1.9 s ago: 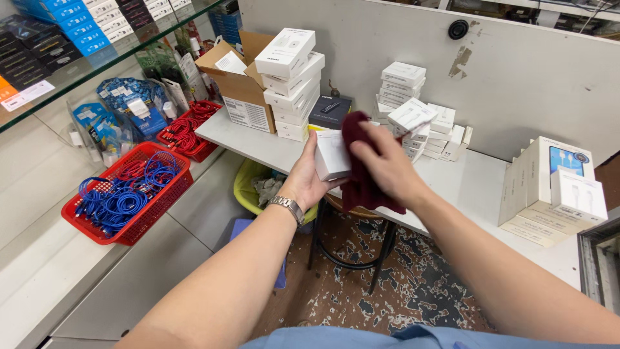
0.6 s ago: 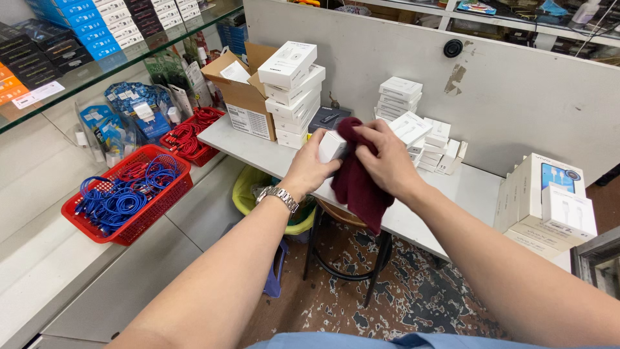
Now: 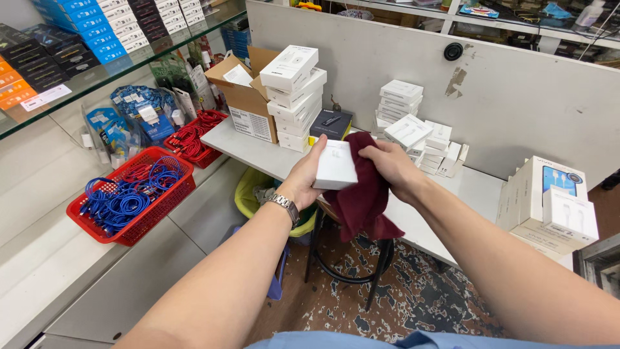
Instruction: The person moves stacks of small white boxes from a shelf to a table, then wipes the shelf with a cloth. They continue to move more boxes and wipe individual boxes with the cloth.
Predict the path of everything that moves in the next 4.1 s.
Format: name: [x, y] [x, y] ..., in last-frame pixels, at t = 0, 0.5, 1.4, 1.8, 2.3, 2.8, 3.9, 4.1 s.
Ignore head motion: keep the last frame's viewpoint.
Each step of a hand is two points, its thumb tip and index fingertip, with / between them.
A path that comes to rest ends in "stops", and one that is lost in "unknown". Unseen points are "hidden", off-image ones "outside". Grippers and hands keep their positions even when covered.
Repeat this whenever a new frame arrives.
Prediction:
maroon cloth: [362, 194] [361, 200] [360, 191] [364, 201] [360, 202] [375, 203] [314, 204] [322, 203]
small white box: [335, 164] [329, 162] [343, 170] [354, 166] [341, 159] [355, 153] [285, 150] [285, 147]
left hand: [322, 136]/[338, 147] [312, 133]/[329, 142] [314, 136]/[343, 146] [330, 136]/[348, 147] [321, 143]/[346, 155] [337, 136]/[341, 149] [288, 165]/[291, 170] [291, 164]/[287, 168]
right hand: [365, 152]/[355, 150] [350, 155]/[345, 149] [369, 176]/[370, 157] [353, 155]/[355, 142] [358, 192]/[356, 170] [380, 168]/[372, 167] [304, 173]/[304, 186] [307, 167]/[311, 184]

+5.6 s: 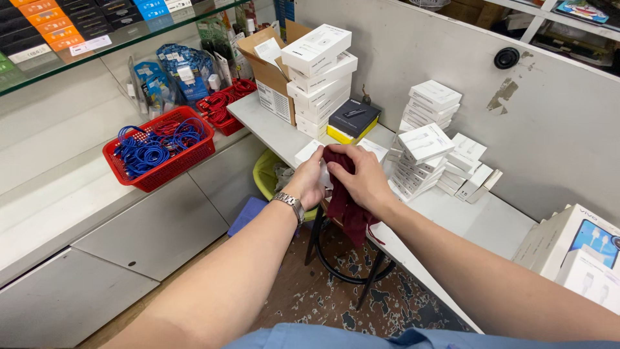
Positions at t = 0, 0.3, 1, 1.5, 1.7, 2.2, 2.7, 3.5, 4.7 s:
maroon cloth: [347, 202] [337, 205] [340, 198] [310, 196] [322, 190] [315, 213] [311, 202] [364, 201] [367, 210]
small white box: [325, 173] [318, 166] [296, 181] [272, 186] [264, 183] [264, 171] [286, 171] [339, 175] [331, 169]
left hand: [322, 146]/[336, 151] [309, 156]/[304, 149] [299, 181]/[286, 163] [283, 189]/[269, 169] [265, 180]/[250, 169] [251, 162]/[244, 165] [274, 159]/[289, 157] [335, 154]/[334, 156] [312, 160]/[322, 160]
right hand: [333, 165]/[336, 146] [339, 157]/[343, 144] [317, 160]/[308, 155] [296, 166]/[283, 158] [301, 159]/[293, 158] [299, 171]/[289, 166] [314, 189]/[302, 165] [364, 169]/[354, 148] [381, 180]/[372, 163]

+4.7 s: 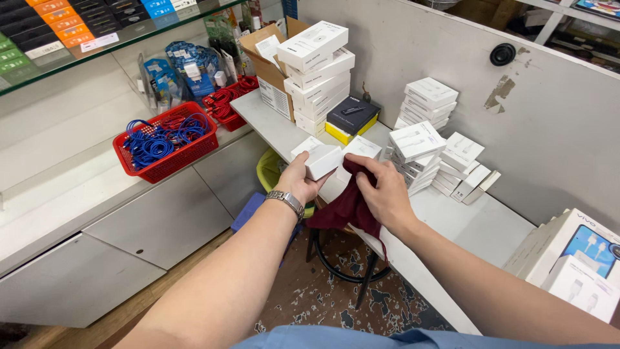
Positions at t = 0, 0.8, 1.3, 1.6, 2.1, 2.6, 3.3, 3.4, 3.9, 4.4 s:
maroon cloth: [349, 204] [309, 190] [305, 182] [331, 190] [351, 196] [361, 197] [361, 187] [349, 190] [341, 191] [364, 183]
small white box: [324, 162] [311, 144] [309, 143] [304, 142] stops
small white box: [363, 149] [363, 149] [363, 149] [363, 149] [361, 147] [344, 150] [324, 158] [321, 158] [327, 154] [336, 161]
left hand: [304, 153]/[315, 153] [301, 148]/[300, 143] [298, 144]/[290, 134] [330, 137]/[332, 133] [349, 145]/[349, 145] [335, 154]/[330, 145] [323, 160]/[324, 146] [325, 160]/[329, 146] [326, 163]/[329, 148] [333, 157]/[334, 149]
right hand: [363, 174]/[356, 157] [302, 148]/[306, 162] [297, 144]/[302, 160] [337, 148]/[338, 160] [350, 152]/[360, 150] [363, 147]/[363, 149] [353, 140]/[352, 131] [331, 147]/[329, 135] [329, 148]/[325, 138] [361, 142]/[357, 139]

